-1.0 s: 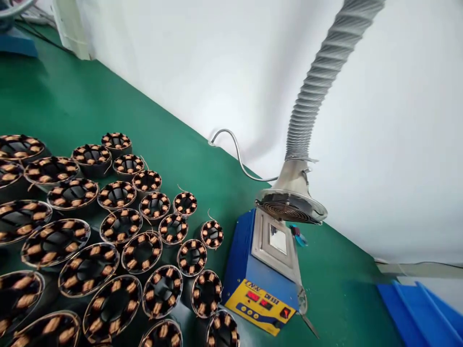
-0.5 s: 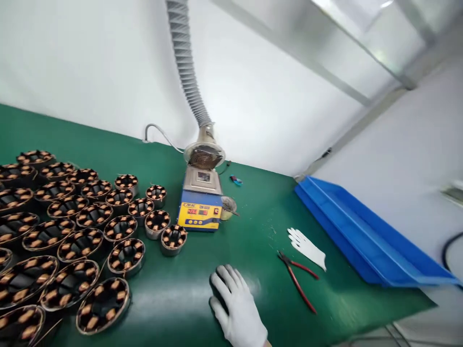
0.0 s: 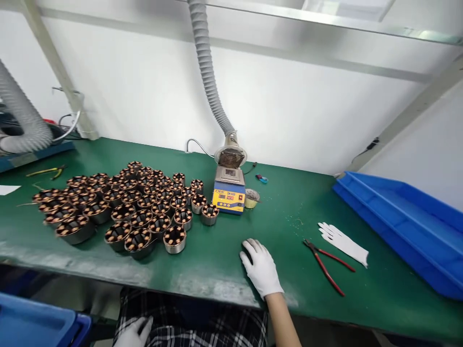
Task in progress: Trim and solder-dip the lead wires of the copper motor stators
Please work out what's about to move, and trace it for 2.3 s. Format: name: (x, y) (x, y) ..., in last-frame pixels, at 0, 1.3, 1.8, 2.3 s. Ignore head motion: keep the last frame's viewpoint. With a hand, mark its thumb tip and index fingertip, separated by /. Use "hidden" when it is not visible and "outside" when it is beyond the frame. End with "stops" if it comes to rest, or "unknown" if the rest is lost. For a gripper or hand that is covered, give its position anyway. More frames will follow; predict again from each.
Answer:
copper-wound motor stator: (174, 239) (199, 261) (197, 265) (194, 260)
red-handled cutting pliers: (324, 261) (324, 261) (321, 257) (308, 254)
left hand: (146, 313)/(148, 316) (204, 258)/(202, 255) (199, 271)/(202, 252) (198, 251)/(200, 251)
right hand: (244, 251)/(242, 242) (211, 229)/(222, 240) (304, 255)/(314, 250) (297, 250)/(307, 256)

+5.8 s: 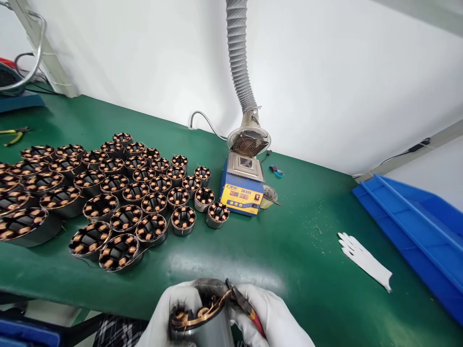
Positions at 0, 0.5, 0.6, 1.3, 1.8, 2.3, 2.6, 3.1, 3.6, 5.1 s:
copper-wound motor stator: (203, 323) (236, 323) (245, 322) (208, 278) (220, 277) (225, 274) (224, 278) (228, 276) (225, 286) (211, 291)
red-handled cutting pliers: (247, 308) (282, 314) (300, 301) (314, 266) stops
left hand: (208, 330)/(196, 325) (248, 320)/(249, 299) (253, 325)/(255, 313) (205, 290)/(210, 285) (215, 300)/(217, 253) (215, 298)/(217, 241) (225, 249)/(222, 242) (214, 313)/(219, 247) (205, 244)/(212, 238) (223, 264)/(220, 243)
right hand: (237, 314)/(227, 305) (273, 301)/(266, 302) (286, 290)/(281, 301) (266, 259)/(257, 247) (229, 268)/(214, 262) (236, 258)/(217, 259) (233, 260)/(210, 265) (236, 262)/(217, 256) (214, 294)/(223, 252) (193, 298)/(226, 255)

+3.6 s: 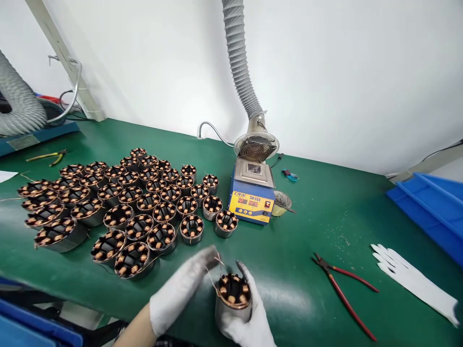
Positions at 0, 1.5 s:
copper-wound motor stator: (234, 301) (219, 306)
left hand: (210, 254)/(219, 248) (230, 277)/(227, 254)
right hand: (222, 309)/(232, 264) (202, 312)/(236, 266)

